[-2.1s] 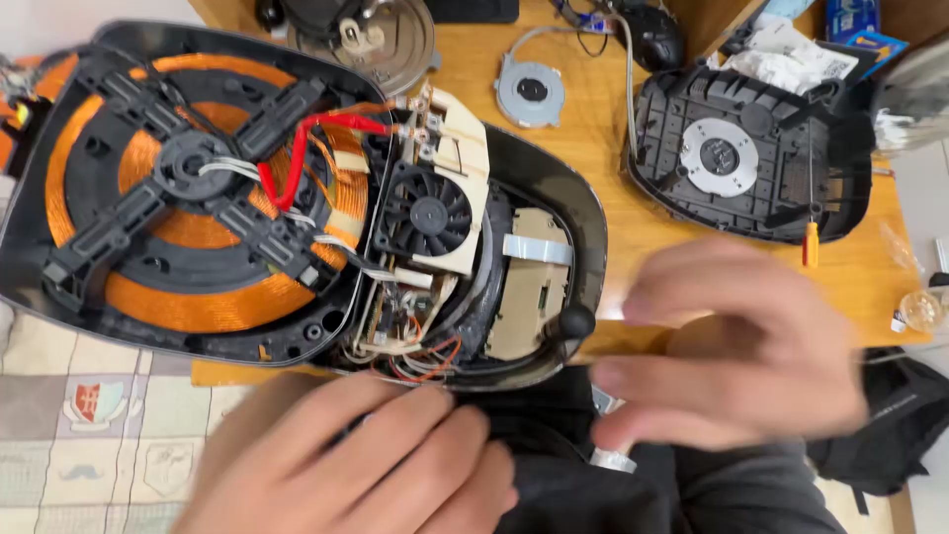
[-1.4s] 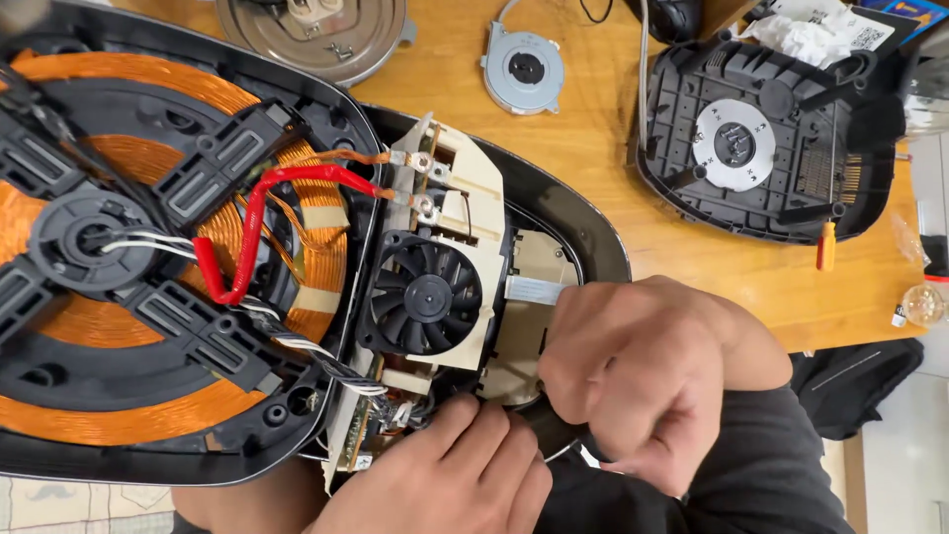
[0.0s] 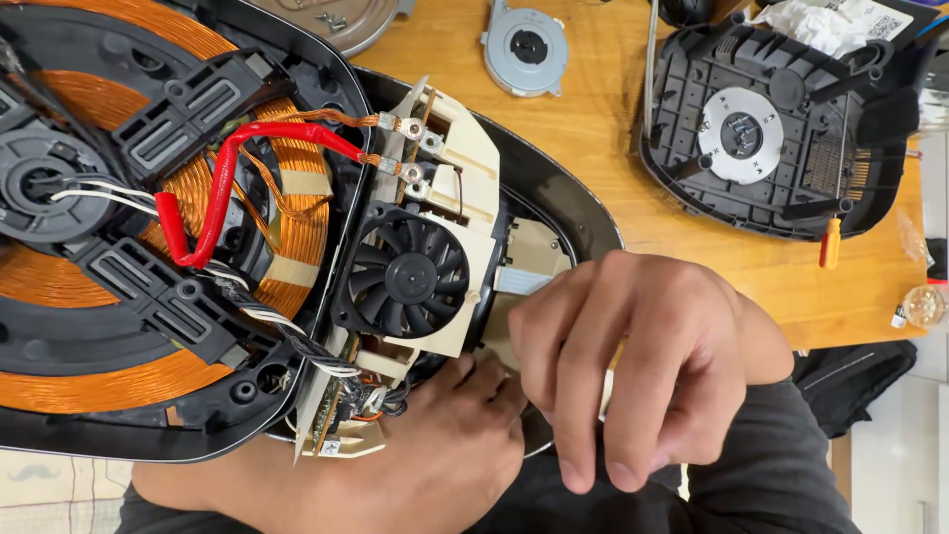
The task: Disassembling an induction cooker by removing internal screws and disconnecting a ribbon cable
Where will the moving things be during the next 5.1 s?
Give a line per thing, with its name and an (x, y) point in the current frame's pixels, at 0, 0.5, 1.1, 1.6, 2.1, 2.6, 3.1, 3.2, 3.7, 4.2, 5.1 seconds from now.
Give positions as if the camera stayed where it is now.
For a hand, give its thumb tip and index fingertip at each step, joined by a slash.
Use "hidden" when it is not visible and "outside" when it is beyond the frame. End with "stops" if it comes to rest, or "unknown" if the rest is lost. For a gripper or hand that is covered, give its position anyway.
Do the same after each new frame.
black-handled screwdriver: hidden hidden (559, 385) (559, 376) (549, 380) (574, 383) (574, 381) (577, 382) (584, 388) (639, 401) (632, 397)
left hand: (499, 431)/(491, 427) (515, 416)/(513, 412) (519, 419)/(524, 385) (520, 425)/(520, 392) (521, 426)/(529, 379) (521, 420)/(521, 395) (518, 426)/(521, 397) (519, 417)/(521, 390) (520, 408)/(518, 396) (517, 413)/(517, 394) (518, 410)/(519, 383)
right hand: (625, 472)/(628, 482) (640, 435)/(627, 465) (680, 476)/(667, 462) (690, 435)/(689, 457) (660, 413)/(666, 451) (688, 449)/(677, 454) (701, 456)/(698, 459) (685, 418)/(690, 456) (683, 421)/(685, 461) (709, 456)/(687, 460) (693, 432)/(691, 448)

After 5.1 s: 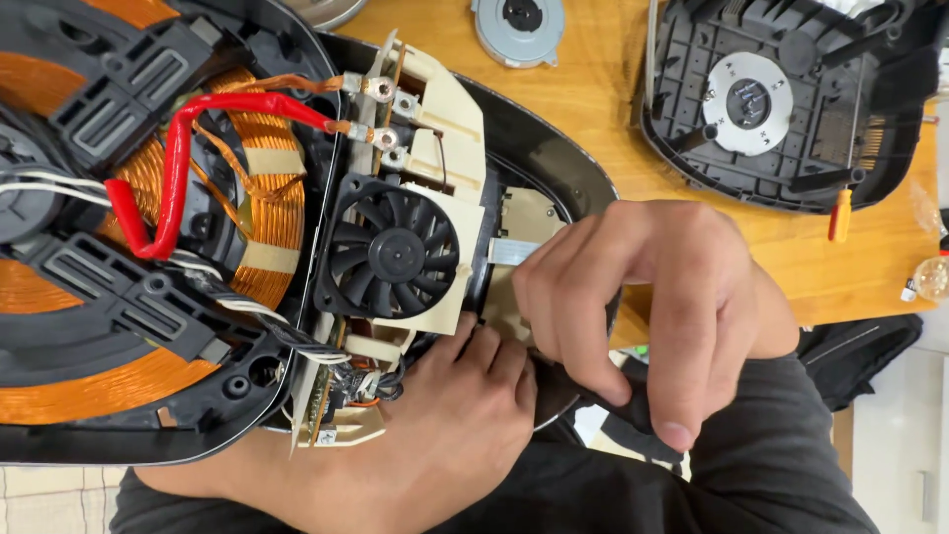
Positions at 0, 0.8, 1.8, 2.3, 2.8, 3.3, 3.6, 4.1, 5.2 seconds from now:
opened induction cooker with copper coil and fan: (276, 234) (234, 239) (282, 244) (299, 235) (296, 237) (294, 234) (286, 231) (278, 233) (275, 233)
left hand: (511, 396)/(513, 368) (523, 359)/(507, 331) (511, 405)/(508, 380) (503, 408)/(506, 390) (502, 406)/(509, 372) (507, 404)/(507, 370) (502, 397)/(504, 373) stops

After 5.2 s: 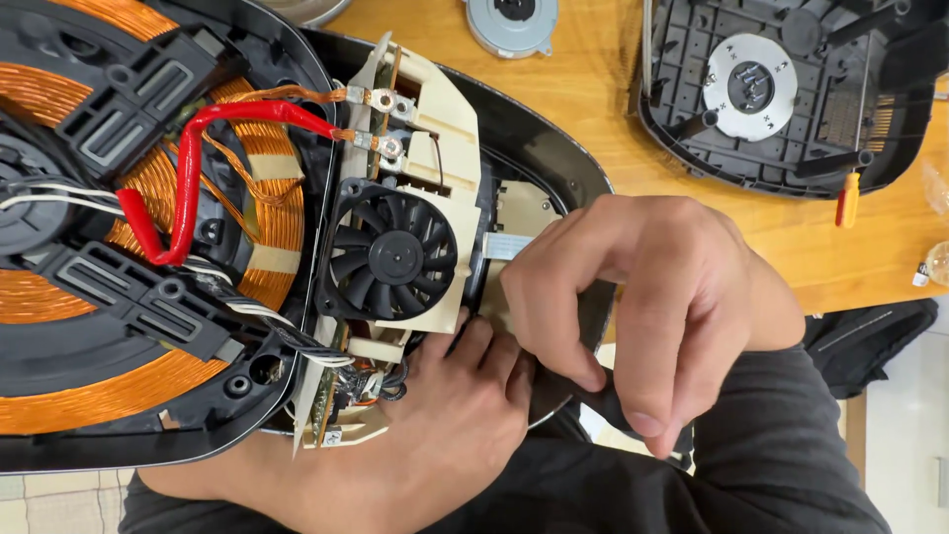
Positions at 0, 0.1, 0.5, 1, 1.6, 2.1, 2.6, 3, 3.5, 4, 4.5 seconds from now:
black-handled screwdriver: (605, 398) (613, 402) (639, 411) (590, 376) (612, 370) (578, 404) (601, 374) (603, 364) (609, 368) (599, 380) (601, 380)
left hand: (503, 396)/(509, 367) (500, 399)/(507, 370) (498, 395)/(501, 378) (504, 396)/(505, 379) (499, 400)/(506, 366) (504, 400)/(506, 391) (502, 400)/(507, 380) (509, 398)/(510, 373) (506, 398)/(511, 371) (505, 396)/(514, 372) (506, 389)/(509, 380)
right hand: (655, 448)/(650, 436) (660, 460)/(654, 433) (687, 448)/(687, 443) (716, 434)/(702, 421) (700, 462)/(680, 436) (613, 430)/(608, 422) (630, 394)/(642, 407) (648, 410)/(642, 402) (640, 400)/(649, 405) (630, 405)/(634, 407) (639, 392)/(635, 411)

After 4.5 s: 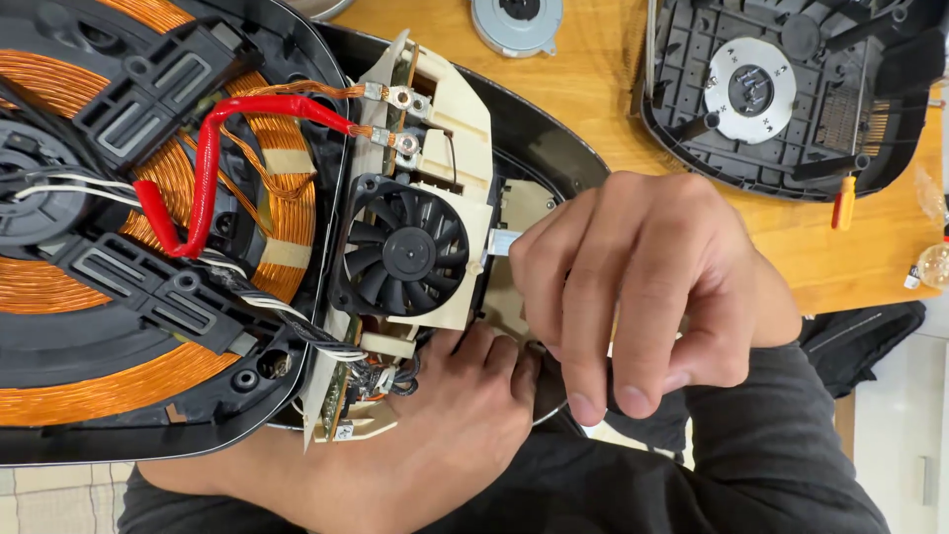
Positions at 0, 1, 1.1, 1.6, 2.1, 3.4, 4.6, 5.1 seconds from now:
left hand: (505, 391)/(509, 381) (504, 392)/(507, 387) (501, 391)/(502, 390) (502, 391)/(505, 384) (502, 395)/(512, 372) (501, 392)/(509, 380) (506, 396)/(520, 366) (504, 402)/(529, 371)
right hand: (642, 395)/(637, 413) (644, 390)/(643, 407) (655, 417)/(649, 410) (668, 422)/(650, 407) (663, 389)/(664, 412) (659, 376)/(655, 407) (651, 370)/(664, 408) (647, 377)/(660, 411)

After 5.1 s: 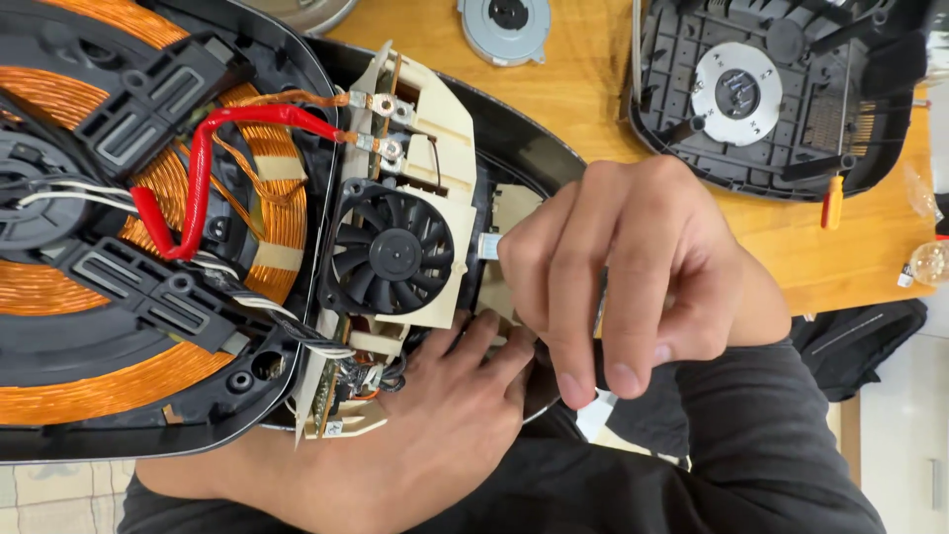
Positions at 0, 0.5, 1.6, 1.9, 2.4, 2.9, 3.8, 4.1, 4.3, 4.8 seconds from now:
black-handled screwdriver: (598, 359) (625, 379) (523, 436) (531, 426) (541, 428) (553, 419) (547, 415) (545, 422) (546, 410) (548, 407)
opened induction cooker with copper coil and fan: (282, 234) (275, 227) (262, 232) (251, 231) (257, 221) (265, 220) (258, 221) stops
left hand: (497, 397)/(522, 366) (487, 400)/(505, 376) (457, 462)/(479, 429) (457, 499)/(471, 437) (538, 464)/(496, 399) (528, 424)/(486, 394) (518, 426)/(485, 379) (522, 432)/(497, 390) (518, 429)/(496, 373) (511, 426)/(492, 391)
right hand: (620, 359)/(634, 392) (664, 390)/(664, 420) (524, 509)/(477, 460) (576, 486)/(525, 528) (594, 513)/(573, 504) (602, 499)/(592, 498) (623, 499)/(595, 505) (599, 450)/(573, 506) (617, 497)/(592, 501) (612, 479)/(588, 503)

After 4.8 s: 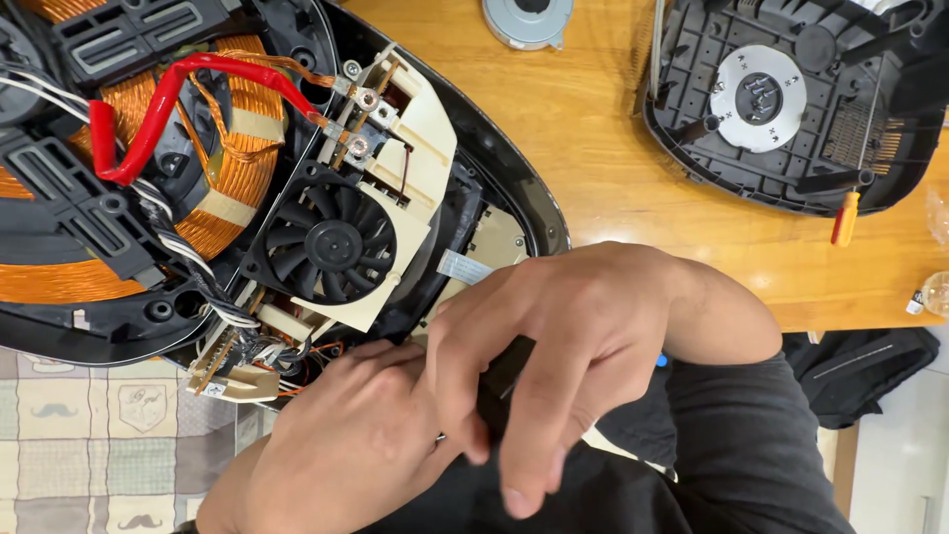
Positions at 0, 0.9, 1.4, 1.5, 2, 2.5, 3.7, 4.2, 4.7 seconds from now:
black-handled screwdriver: (495, 400) (501, 478) (496, 482) (496, 480) (491, 473) (489, 467) (497, 406) (487, 430) (478, 438)
opened induction cooker with copper coil and fan: (234, 190) (230, 195) (223, 186) (220, 183) (222, 185) (222, 180) (297, 272) (263, 232) (247, 208)
left hand: (477, 419)/(462, 383) (472, 434)/(459, 379) (451, 419)/(457, 381) (454, 415)/(456, 383) (460, 417)/(462, 379) (467, 427)/(458, 384) (426, 373)/(448, 319) (487, 420)/(457, 370) (466, 418)/(460, 355)
right hand: (549, 481)/(522, 502) (469, 510)/(470, 488) (452, 493)/(489, 477) (442, 507)/(460, 455) outside/(458, 455) (461, 523)/(467, 469) (488, 423)/(472, 403) (464, 471)/(435, 432) (465, 483)/(483, 464)

